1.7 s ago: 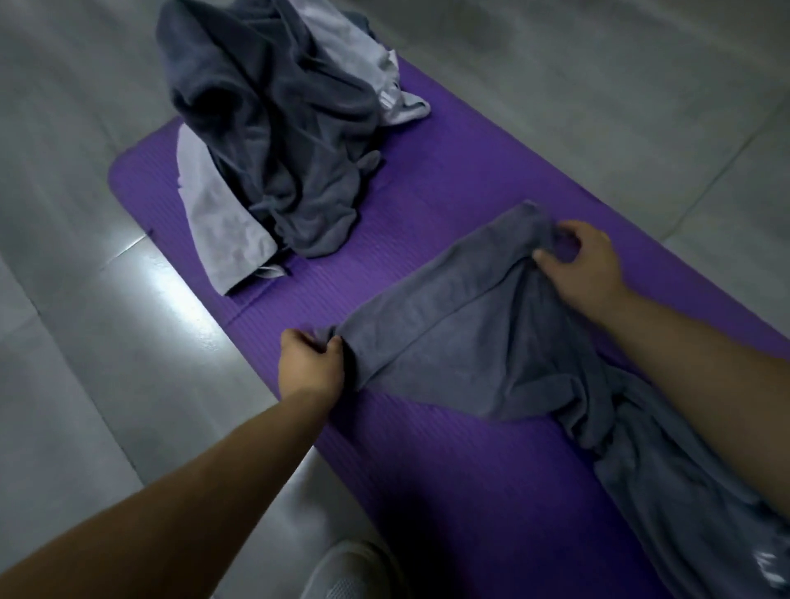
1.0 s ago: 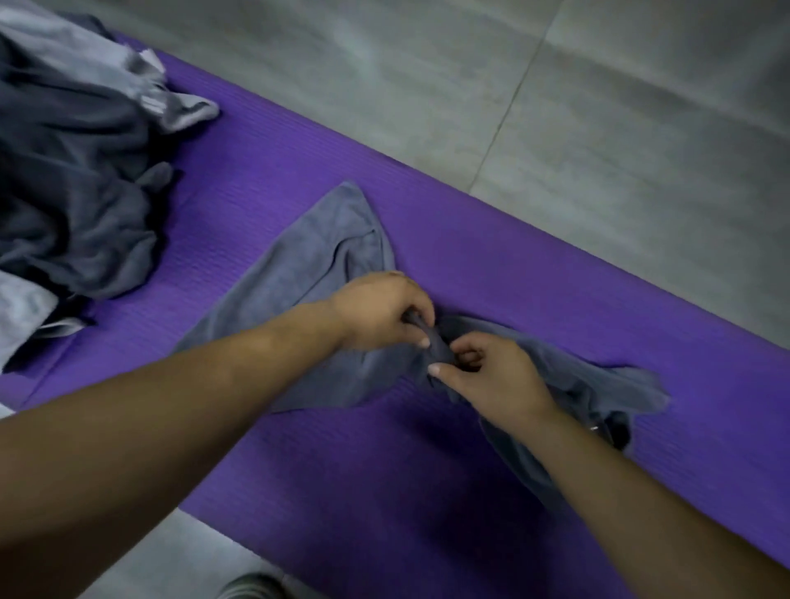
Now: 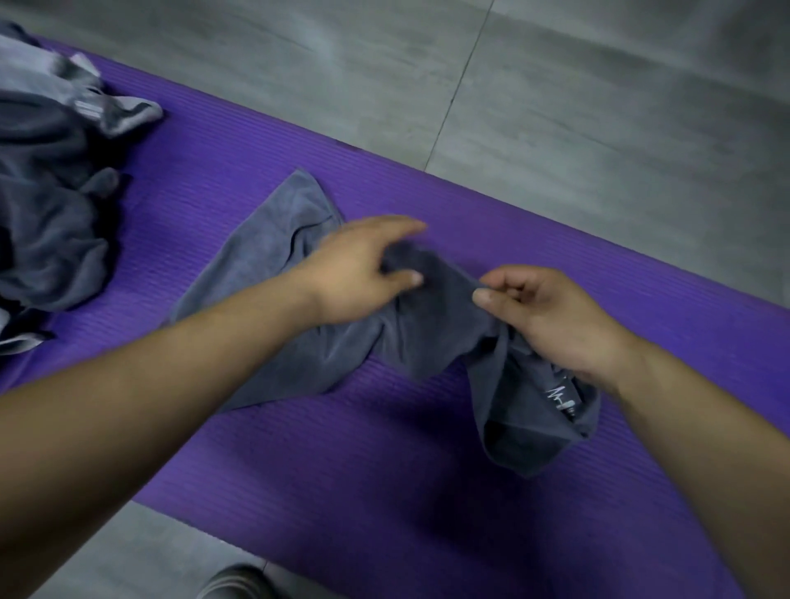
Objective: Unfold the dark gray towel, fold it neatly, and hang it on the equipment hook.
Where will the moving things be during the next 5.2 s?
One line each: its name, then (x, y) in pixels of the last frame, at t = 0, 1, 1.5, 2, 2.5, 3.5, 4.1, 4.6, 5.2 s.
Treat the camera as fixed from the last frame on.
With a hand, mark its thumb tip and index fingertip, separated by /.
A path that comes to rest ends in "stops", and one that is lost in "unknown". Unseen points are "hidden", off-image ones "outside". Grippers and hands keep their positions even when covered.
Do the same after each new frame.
dark gray towel with white logo: (413, 319) (424, 331) (424, 323) (480, 357) (624, 426) (652, 409) (567, 359) (584, 362) (581, 392)
left hand: (416, 276)/(420, 244) (442, 235)/(430, 248) (425, 243)/(420, 248) (539, 306)/(527, 310) (647, 385)/(640, 342) (716, 357)/(711, 360) (707, 432)/(666, 386) (676, 428)/(644, 388) (679, 470)/(665, 403)
right hand: (472, 294)/(467, 304) (450, 381)/(494, 372) (484, 358)/(490, 365) (606, 390)/(594, 389) outside/(769, 442) outside outside/(782, 458) outside outside

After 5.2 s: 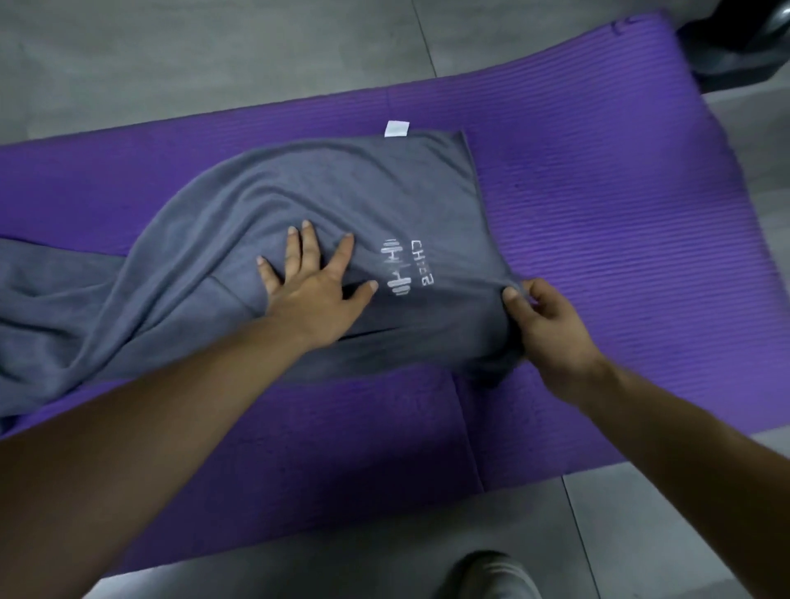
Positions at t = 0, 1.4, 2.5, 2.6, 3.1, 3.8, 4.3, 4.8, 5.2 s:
dark gray towel with white logo: (216, 272) (285, 279) (167, 294) (164, 293) (144, 291) (118, 271) (111, 285) (120, 285) (105, 309)
left hand: (373, 281)/(348, 231) (247, 183)/(247, 168) (17, 169)/outside (10, 167)/outside outside outside outside outside outside
right hand: (502, 291)/(509, 309) (378, 173)/(382, 161) (139, 149)/(141, 151) (143, 153)/(145, 148) (36, 206)/(53, 190) (27, 290)/(57, 269) (122, 403)/(121, 380) (125, 376)/(131, 373) (128, 450)/(133, 442)

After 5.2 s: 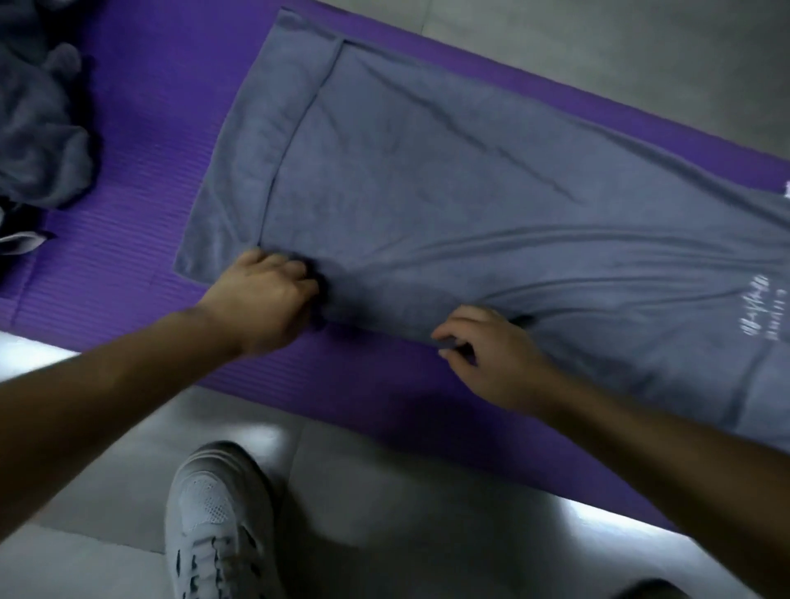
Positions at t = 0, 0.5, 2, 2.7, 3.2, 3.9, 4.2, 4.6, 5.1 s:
dark gray towel with white logo: (500, 228) (549, 237) (655, 283) (598, 270) (564, 261) (520, 244) (439, 245) (418, 234) (363, 208)
left hand: (307, 315)/(301, 306) (569, 368)/(569, 359) (669, 334)/(660, 280) (669, 289)/(641, 231) (691, 294)/(654, 227) (251, 203)/(256, 194) (196, 258)/(178, 242) (184, 270)/(171, 281) (63, 250)/(51, 261)
right hand: (444, 347)/(437, 341) (658, 414)/(657, 402) outside outside (762, 249)/(765, 224) (422, 172)/(419, 166) (311, 72)/(311, 71) (271, 22)/(296, 12) outside

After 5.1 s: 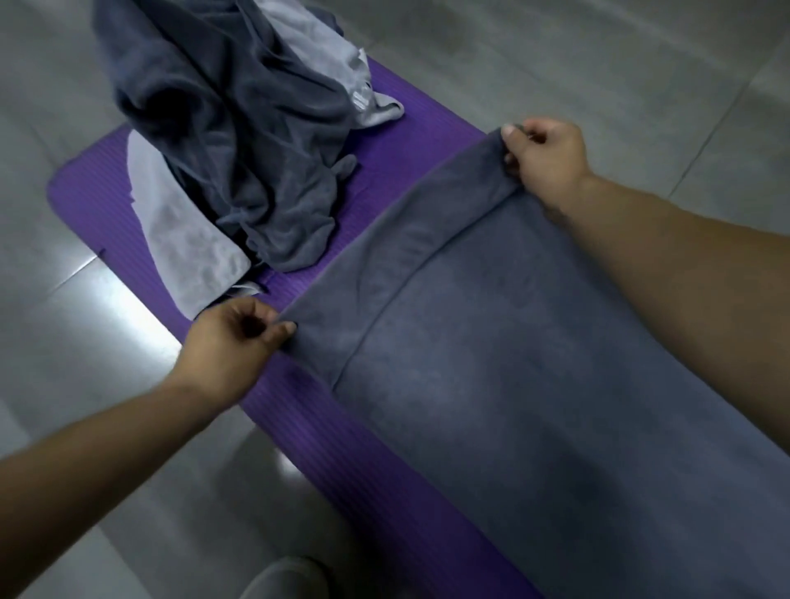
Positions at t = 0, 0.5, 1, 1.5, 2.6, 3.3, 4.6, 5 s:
dark gray towel with white logo: (574, 414) outside outside outside outside (754, 583) outside outside
left hand: (290, 326)/(280, 335) outside outside outside outside (505, 520)/(506, 535) outside outside
right hand: (501, 129)/(506, 154) outside outside outside (748, 382)/(756, 359) (700, 307)/(712, 312) outside outside

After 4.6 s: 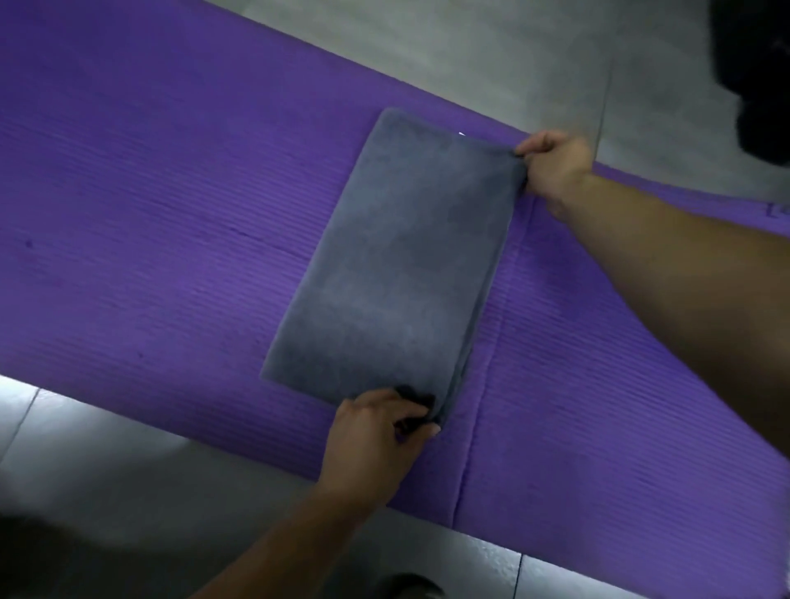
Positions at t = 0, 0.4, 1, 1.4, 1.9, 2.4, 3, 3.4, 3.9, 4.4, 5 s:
dark gray towel with white logo: (401, 266) (402, 268) (403, 271) (404, 278) (391, 281) (333, 240) (374, 238) (377, 240) (379, 241) (386, 239) (381, 247)
left hand: (441, 425)/(427, 408) (447, 439)/(432, 432) (400, 375)/(370, 307) (311, 341)/(298, 304) (288, 330)/(266, 345) (256, 294)/(239, 301) (377, 346)/(376, 337) (377, 343)/(349, 294) (378, 356)/(341, 307) (364, 319)/(340, 288) (385, 217)/(380, 216)
right hand: (532, 171)/(517, 157) (514, 173)/(517, 168) (450, 238)/(461, 197) (367, 171)/(361, 150) (383, 145)/(384, 140) (333, 78)/(343, 93) (424, 170)/(438, 151) (372, 189)/(383, 148) (365, 171)/(384, 123) (395, 159)/(415, 119) (417, 228)/(428, 204)

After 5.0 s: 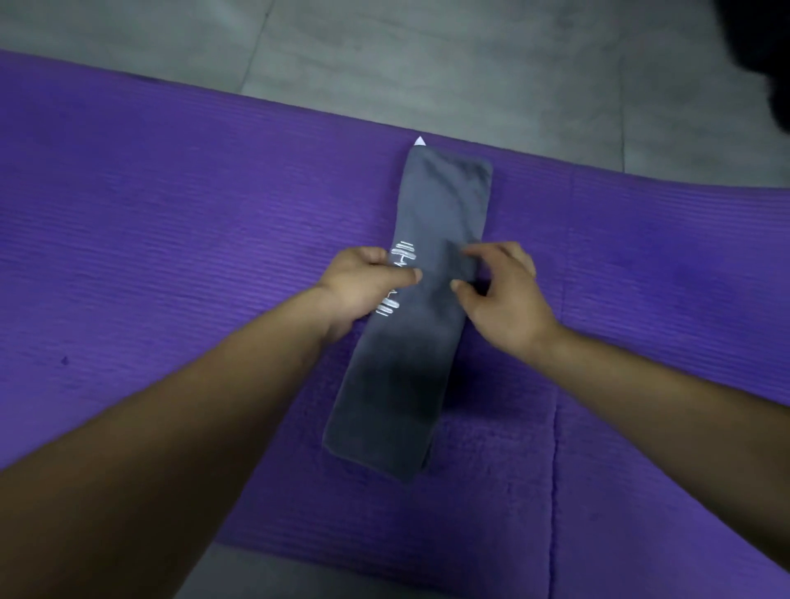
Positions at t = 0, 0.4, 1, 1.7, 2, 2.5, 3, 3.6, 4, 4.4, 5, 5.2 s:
dark gray towel with white logo: (417, 309) (443, 247) (470, 217) (416, 314) (425, 320) (426, 321) (410, 319) hidden hidden hidden hidden hidden
left hand: (419, 279)/(411, 277) (423, 167)/(417, 164) (437, 205)/(423, 165) (410, 258)/(382, 292) (395, 323)/(373, 314) (433, 311)/(410, 255) (382, 270)/(340, 243) unknown
right hand: (453, 283)/(459, 254) (498, 184)/(523, 148) (504, 206)/(528, 147) (450, 270)/(468, 238) (445, 278)/(468, 241) (444, 265)/(463, 237) (434, 255)/(439, 243) unknown

